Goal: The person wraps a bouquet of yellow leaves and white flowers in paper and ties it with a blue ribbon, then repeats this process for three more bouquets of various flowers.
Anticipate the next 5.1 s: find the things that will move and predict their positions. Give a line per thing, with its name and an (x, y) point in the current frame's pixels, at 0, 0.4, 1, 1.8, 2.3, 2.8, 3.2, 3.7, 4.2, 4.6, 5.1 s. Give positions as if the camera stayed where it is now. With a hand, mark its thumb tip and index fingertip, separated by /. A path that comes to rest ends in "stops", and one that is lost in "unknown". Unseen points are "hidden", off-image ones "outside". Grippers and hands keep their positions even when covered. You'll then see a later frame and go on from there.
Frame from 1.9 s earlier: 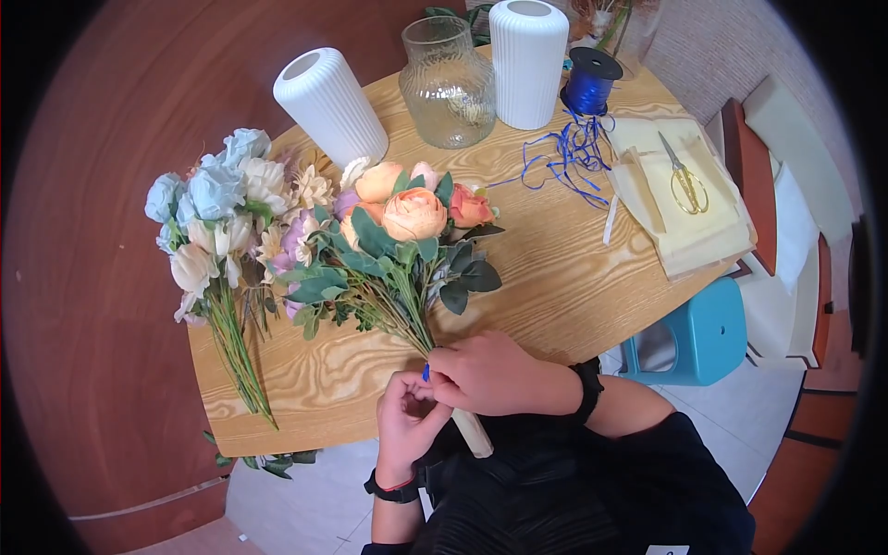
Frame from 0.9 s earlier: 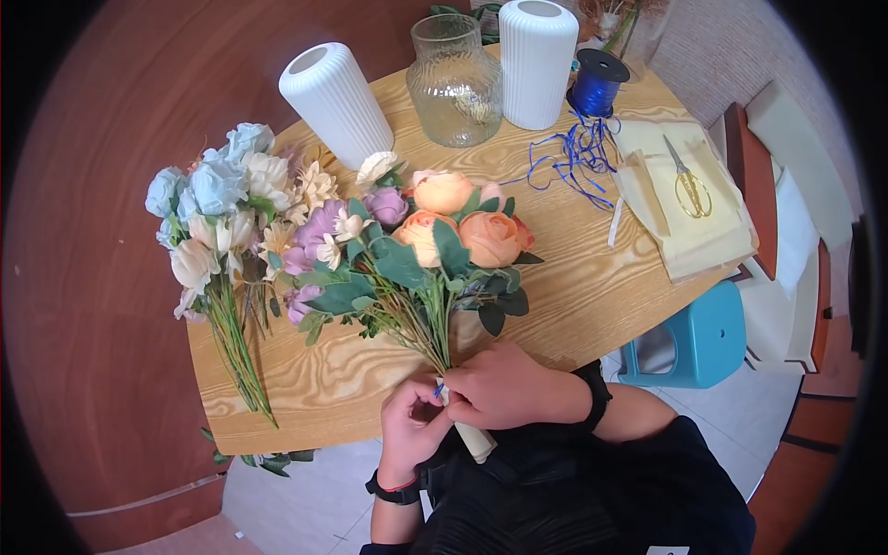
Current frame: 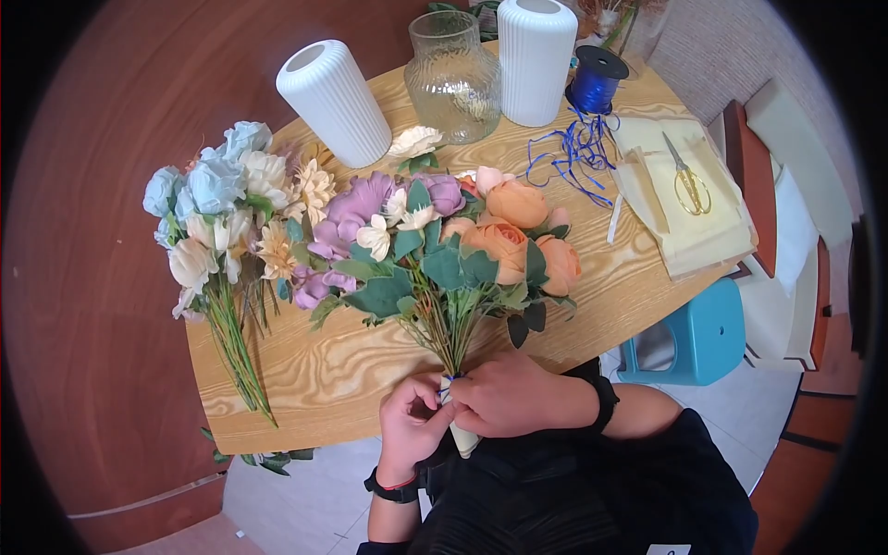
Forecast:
bouquet of peach and purple flowers: (437, 268) (430, 259) (430, 258) (429, 258) (425, 257) (424, 257) (423, 256) (424, 256) (424, 256) (423, 257) (430, 255)
short blue ribbon: (448, 384) (452, 367) stops
left hand: (457, 401)/(433, 405) (458, 399)/(435, 404) (459, 396)/(436, 406) (457, 395)/(434, 405) (455, 394)/(430, 404) (456, 394)/(432, 404) (455, 394)/(431, 405) (455, 395)/(433, 385) (454, 392)/(437, 363) stops
right hand: (459, 408)/(473, 402) (458, 402)/(480, 392) (465, 386)/(473, 373) (464, 400)/(474, 391) (475, 448)/(481, 438) (461, 383)/(474, 375) (476, 433)/(482, 422) (490, 444)/(497, 433) (467, 373)/(474, 365) (458, 368)/(475, 364) (469, 353)/(478, 347)

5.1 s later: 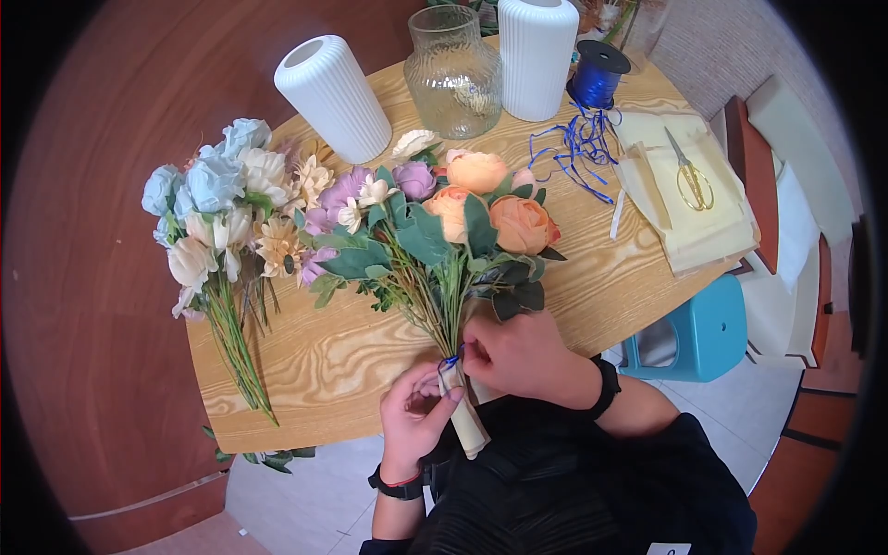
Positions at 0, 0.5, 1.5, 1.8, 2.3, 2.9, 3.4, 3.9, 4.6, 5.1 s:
short blue ribbon: (450, 362) (446, 362) (443, 360) (443, 361) (448, 356) (624, 211) hidden hidden hidden hidden
cream wrapping paper sheet: (463, 413) (461, 415) (458, 414) (457, 414) (457, 412) (456, 413) (458, 408) (455, 410) (448, 410) (443, 406)
left hand: (458, 392)/(441, 361) (457, 396)/(432, 360) (454, 395)/(424, 352) (454, 394)/(419, 350) (455, 396)/(425, 351) (452, 396)/(423, 353) (444, 391)/(424, 351) (436, 387)/(428, 367) (459, 397)/(452, 376) (439, 389)/(428, 380)
right hand: (471, 350)/(480, 344) (466, 364)/(472, 352) (479, 358)/(472, 331) (466, 374)/(465, 347) (466, 370)/(477, 363) (644, 217)/(642, 216) (578, 276)/(570, 257) (465, 403)/(461, 375) (464, 396)/(462, 360) (468, 395)/(474, 382)

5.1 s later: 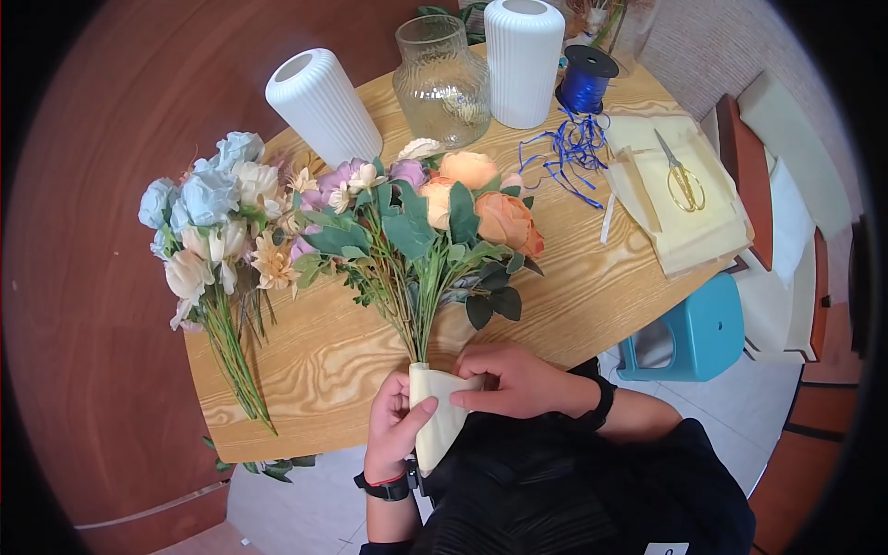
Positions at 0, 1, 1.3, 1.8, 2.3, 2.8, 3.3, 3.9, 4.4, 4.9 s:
bouquet of peach and purple flowers: (419, 244) (420, 242) (421, 241) (421, 243) (421, 250) (425, 258) stops
cream wrapping paper sheet: (437, 413) (441, 422) (446, 419) (454, 420) (452, 422) (456, 424) (456, 422) (449, 424) (459, 432) (461, 426)
left hand: (433, 397)/(422, 388) (409, 386)/(426, 386) (420, 391)/(431, 382) (441, 395)/(433, 381) (416, 386)/(412, 363) (434, 396)/(425, 366) (448, 408)/(430, 365) (434, 403)/(423, 373) (437, 399)/(426, 382) (446, 401)/(429, 378)
right hand: (461, 402)/(468, 389) (468, 407)/(447, 399) (456, 389)/(446, 367) (459, 395)/(443, 366) (458, 399)/(460, 382) (469, 402)/(463, 394) (471, 396)/(456, 389) (470, 390)/(458, 385) stops

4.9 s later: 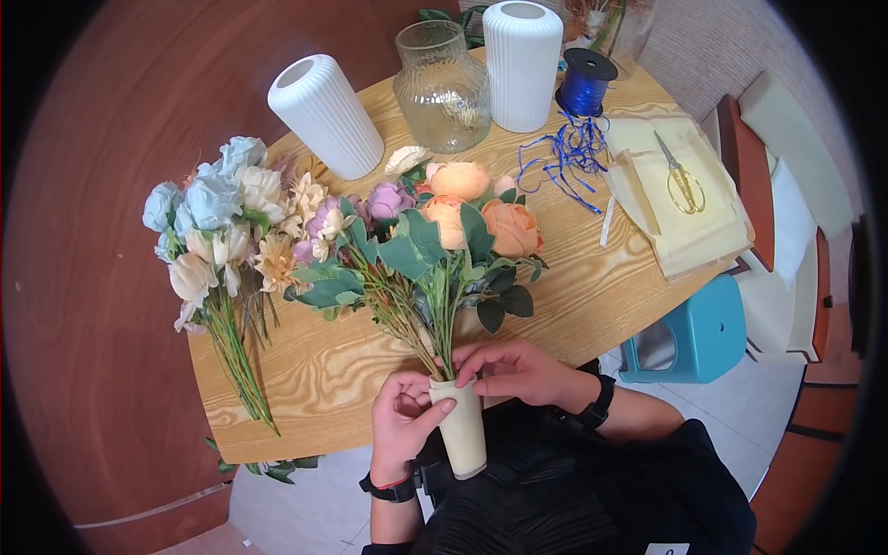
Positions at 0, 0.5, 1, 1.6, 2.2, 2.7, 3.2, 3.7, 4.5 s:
cream wrapping paper sheet: (461, 427) (456, 423) (454, 423) (463, 420) (468, 418) (469, 426) (461, 432) (454, 437) (449, 441)
left hand: (447, 403)/(430, 380) (432, 398)/(418, 381) (428, 398)/(410, 381) (429, 401)/(412, 385) (430, 397)/(434, 394) (448, 401)/(446, 396) (437, 403)/(443, 391) (436, 398)/(439, 397) (423, 399)/(428, 404)
right hand: (476, 392)/(459, 385) (477, 384)/(460, 376) (464, 402)/(452, 367) (471, 399)/(458, 364) (477, 396)/(458, 362) (471, 397)/(452, 365) stops

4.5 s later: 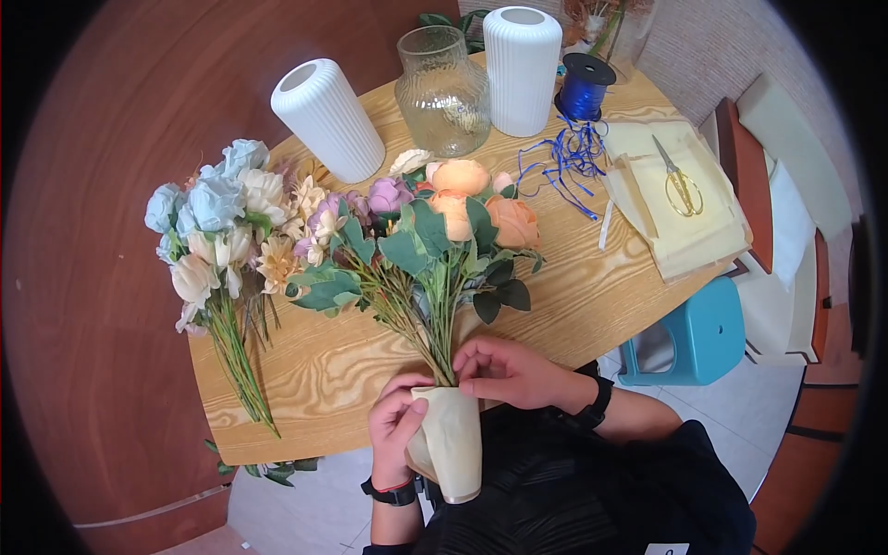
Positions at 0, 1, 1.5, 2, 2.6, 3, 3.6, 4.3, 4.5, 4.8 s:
cream wrapping paper sheet: (450, 441) (441, 471) (593, 442) (687, 228) (670, 166) (678, 153) (688, 158) (670, 168) (669, 178) (669, 178)
gold-handled scissors: (676, 179) (676, 179) (676, 179) (676, 179) (673, 176) (671, 175) (762, 147) (672, 170) (674, 180) (674, 180)
left hand: (424, 400)/(429, 405) (372, 455)/(369, 430) (536, 475)/(513, 404) (649, 301)/(658, 263) (642, 146)/(633, 142) (655, 128)/(648, 125) (660, 151)/(649, 163) (658, 170)/(634, 168) (707, 283)/(688, 277) (467, 390)/(432, 391)
right hand: (466, 389)/(454, 370) (496, 450)/(491, 429) (665, 389)/(655, 382) (755, 234)/(752, 224) (717, 137)/(719, 139) (684, 193)/(690, 182) (761, 148)/(764, 142) (691, 191)/(697, 181) (682, 222)/(684, 211) (565, 363)/(568, 357)

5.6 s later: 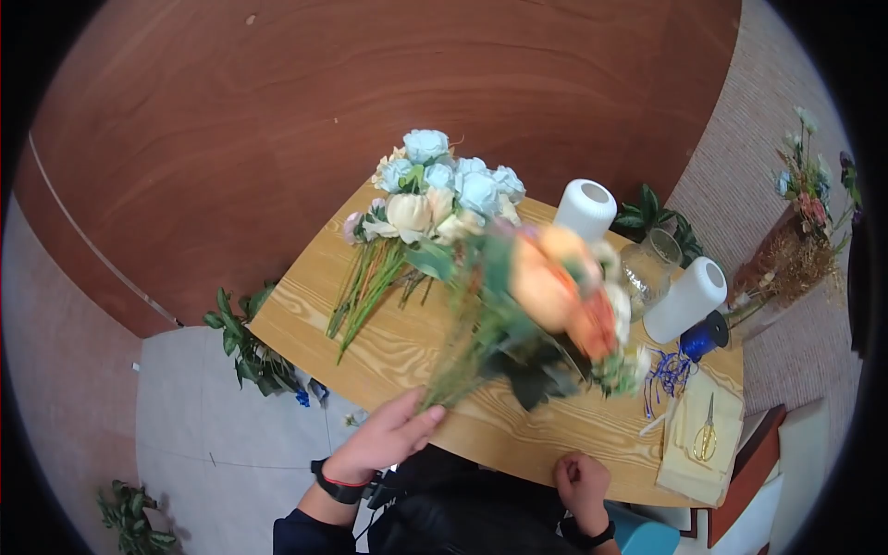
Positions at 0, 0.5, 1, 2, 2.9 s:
bouquet of peach and purple flowers: (520, 319) (254, 159) (372, 242) (381, 290) (413, 286)
left hand: (438, 409)/(436, 413) (270, 265)/(263, 248) (331, 313)/(326, 283) (330, 342)/(317, 295) (349, 350)/(351, 338)

